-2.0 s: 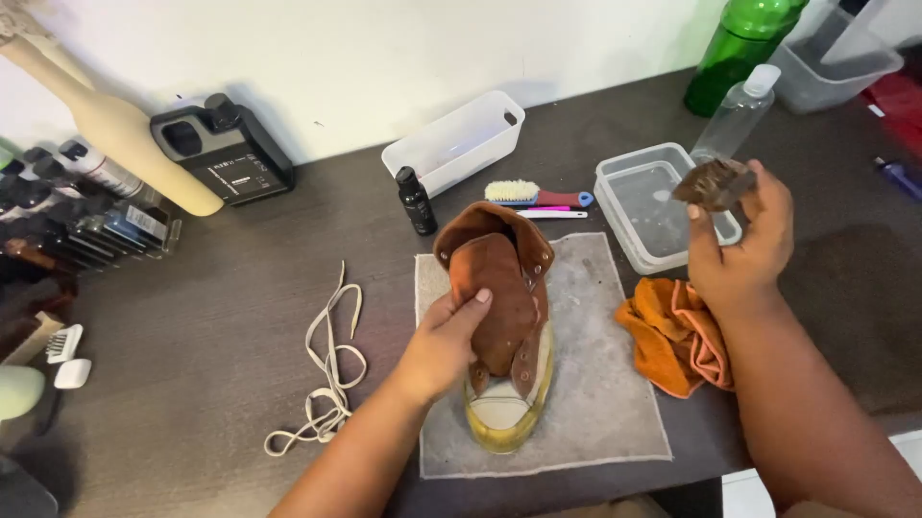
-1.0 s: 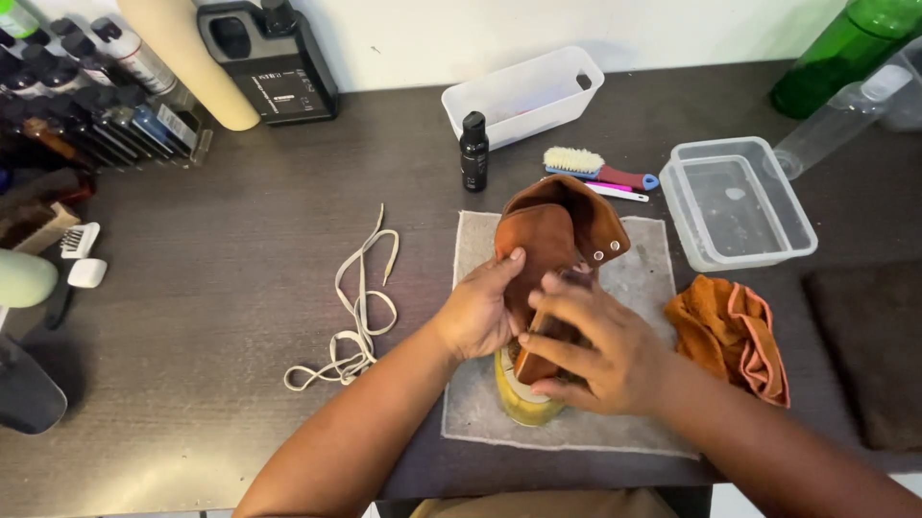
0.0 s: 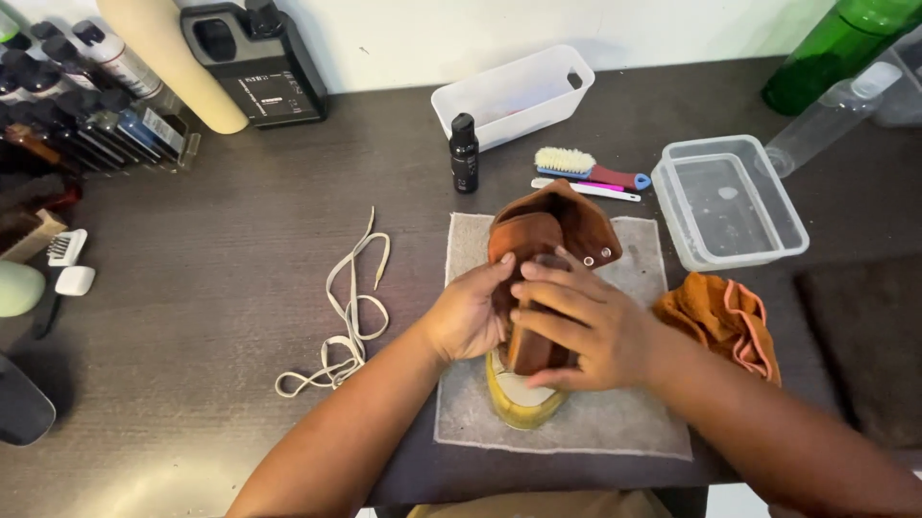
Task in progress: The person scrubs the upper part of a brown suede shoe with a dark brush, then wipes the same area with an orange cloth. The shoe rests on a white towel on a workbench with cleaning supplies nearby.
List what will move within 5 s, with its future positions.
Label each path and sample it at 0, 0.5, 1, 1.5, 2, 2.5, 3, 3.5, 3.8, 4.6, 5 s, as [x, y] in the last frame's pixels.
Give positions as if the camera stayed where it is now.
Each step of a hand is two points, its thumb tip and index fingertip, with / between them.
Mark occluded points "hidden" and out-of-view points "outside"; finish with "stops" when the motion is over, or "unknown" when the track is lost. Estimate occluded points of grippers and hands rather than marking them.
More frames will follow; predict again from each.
brown suede high-top shoe: [530, 295] [534, 309] [535, 309] [536, 307] [540, 307] [533, 292] [537, 313] [535, 293] [533, 288] [535, 294] [536, 296]
dark wooden shoe brush: [536, 322] [565, 269] [570, 266] [570, 278] [573, 295] [538, 344] [577, 284] [543, 355] [549, 330] [539, 320] [556, 298]
left hand: [515, 252]/[545, 255] [514, 251]/[552, 256] [517, 251]/[553, 254] [516, 252]/[557, 252] [513, 253]/[552, 256] [501, 248]/[557, 256] [498, 250]/[558, 260] [493, 244]/[556, 257] [496, 240]/[560, 248] [501, 264]/[547, 261] [471, 260]/[549, 263]
right hand: [516, 386]/[512, 319] [537, 301]/[562, 242] [537, 311]/[561, 226] [538, 327]/[566, 243] [537, 336]/[560, 263] [513, 409]/[507, 342] [546, 324]/[562, 259] [519, 420]/[506, 361] [520, 366]/[519, 319] [514, 372]/[512, 320] [519, 346]/[518, 307]

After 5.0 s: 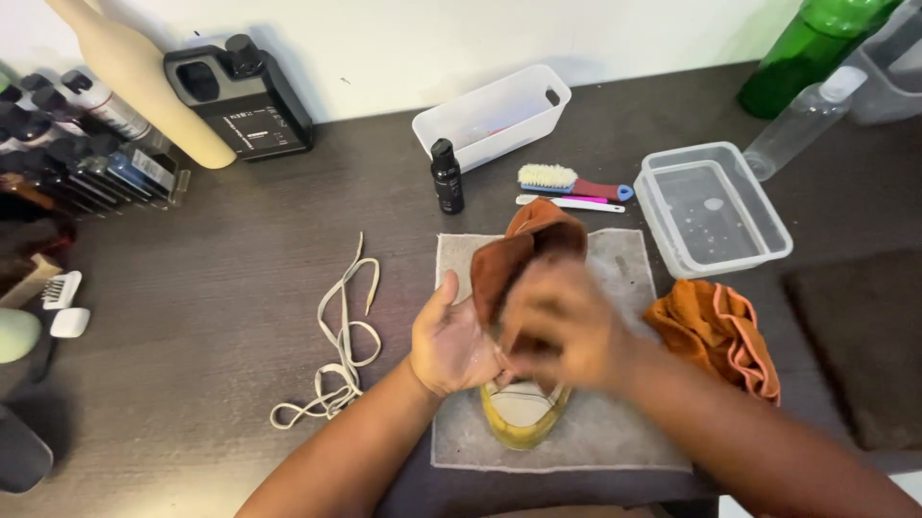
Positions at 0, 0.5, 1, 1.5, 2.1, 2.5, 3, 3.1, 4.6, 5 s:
dark wooden shoe brush: [536, 319] [522, 347] [529, 342] [538, 323] [557, 294] [549, 303] [509, 380] [545, 325] [553, 324] [530, 372]
left hand: [452, 285]/[530, 283] [475, 288]/[533, 268] [476, 294]/[529, 284] [482, 285]/[535, 296] [472, 288]/[526, 283] [476, 279]/[539, 291] [471, 273]/[532, 286] [470, 281]/[538, 304] [482, 283]/[537, 269] [478, 278]/[533, 267]
right hand: [502, 370]/[500, 330] [487, 389]/[484, 346] [504, 390]/[498, 354] [509, 355]/[507, 330] [521, 325]/[536, 274] [522, 333]/[535, 283] [493, 428]/[482, 380] [510, 370]/[513, 328] [518, 365]/[529, 316] [502, 406]/[497, 378]

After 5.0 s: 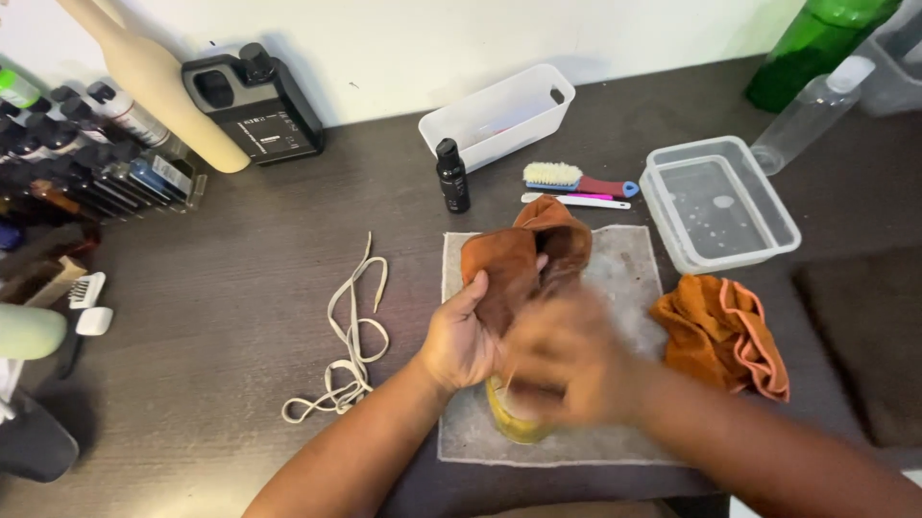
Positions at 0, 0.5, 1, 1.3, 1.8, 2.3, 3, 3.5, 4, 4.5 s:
brown suede high-top shoe: [521, 308] [520, 312] [522, 306] [529, 322] [525, 305] [531, 322] [537, 326] [531, 306] [529, 306] [536, 318]
dark wooden shoe brush: [536, 363] [541, 339] [541, 334] [556, 296] [506, 366] [553, 291] [568, 273] [529, 341] [517, 358] [572, 273]
left hand: [485, 272]/[539, 261] [482, 274]/[539, 271] [488, 267]/[543, 267] [484, 266]/[541, 271] [482, 268]/[553, 298] [485, 274]/[542, 324] [501, 272]/[555, 304] [497, 289]/[549, 312] [491, 284]/[546, 290] [498, 289]/[545, 297]
right hand: [509, 396]/[503, 369] [520, 383]/[512, 346] [506, 373]/[508, 332] [518, 333]/[524, 283] [482, 432]/[464, 386] [514, 324]/[524, 278] [518, 322]/[527, 279] [503, 381]/[499, 339] [499, 417]/[486, 379] [528, 324]/[537, 281]

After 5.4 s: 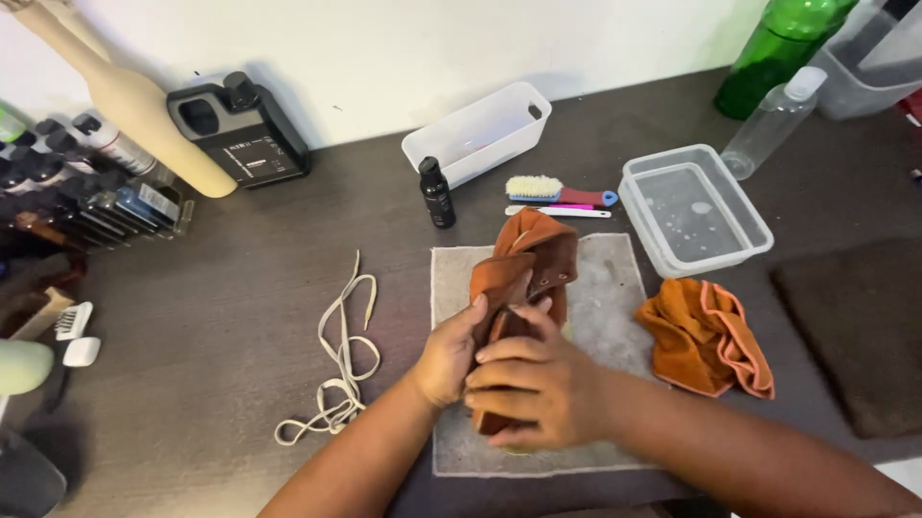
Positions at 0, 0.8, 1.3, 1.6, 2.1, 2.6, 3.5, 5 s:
brown suede high-top shoe: [519, 309] [517, 317] [524, 328] [528, 331] [518, 314] [516, 315] [516, 320] [518, 309]
dark wooden shoe brush: [500, 374] [517, 355] [550, 300] [563, 292] [519, 376] [526, 358] [530, 337] [504, 373]
left hand: [481, 272]/[538, 294] [484, 290]/[531, 281] [487, 289]/[543, 282] [486, 289]/[542, 275] [476, 279]/[530, 275] [473, 275]/[527, 284] [480, 289]/[534, 292] [482, 281]/[533, 280]
right hand: [491, 422]/[479, 373] [501, 402]/[491, 370] [519, 337]/[522, 308] [524, 342]/[530, 318] [500, 413]/[490, 371] [510, 413]/[491, 369] [505, 363]/[511, 332] [486, 408]/[475, 372]

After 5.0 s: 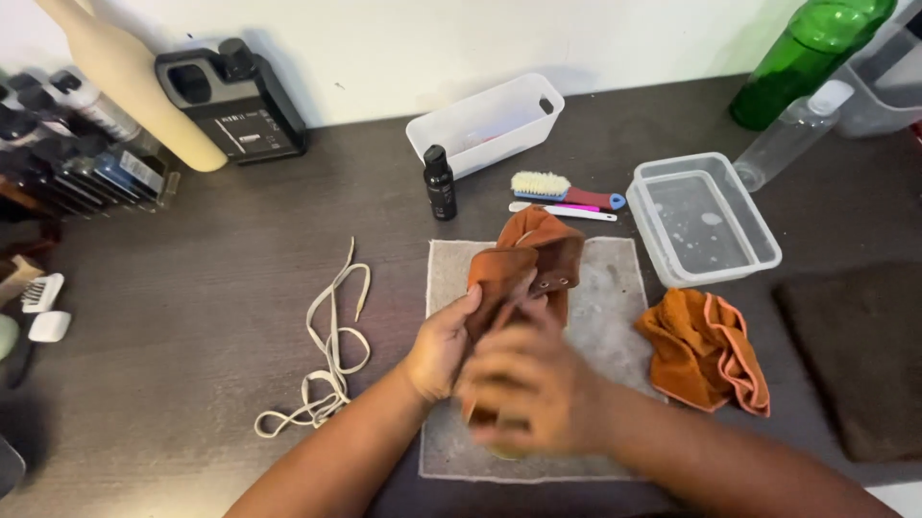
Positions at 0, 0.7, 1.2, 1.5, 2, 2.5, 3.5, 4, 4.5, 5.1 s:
dark wooden shoe brush: [498, 380] [512, 380] [536, 339] [513, 379] [548, 321] [506, 389] [503, 380] [536, 339] [536, 334] [552, 317]
right hand: [478, 416]/[468, 377] [492, 410]/[485, 375] [529, 370]/[519, 328] [498, 431]/[481, 391] [508, 373]/[513, 334] [487, 435]/[477, 404] [488, 417]/[478, 388] [510, 389]/[498, 351] [505, 364]/[510, 329] [518, 361]/[521, 334]

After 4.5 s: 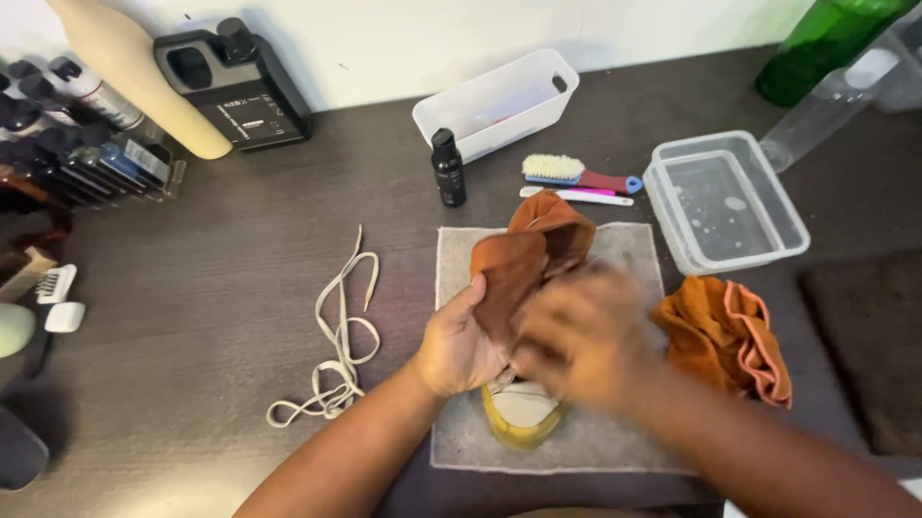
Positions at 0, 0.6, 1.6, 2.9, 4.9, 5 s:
brown suede high-top shoe: [521, 314] [530, 317] [528, 305] [532, 301] [545, 322] [538, 309]
dark wooden shoe brush: [550, 325] [567, 308] [531, 348] [501, 366] [580, 278] [534, 336]
left hand: [482, 263]/[550, 273] [486, 273]/[546, 260] [483, 269]/[551, 282] [492, 279]/[541, 303] [496, 273]/[554, 311] [496, 272]/[556, 303]
right hand: [518, 356]/[523, 320] [531, 354]/[535, 325] [497, 397]/[494, 356] [484, 397]/[483, 361] [530, 328]/[534, 291] [517, 368]/[509, 329]

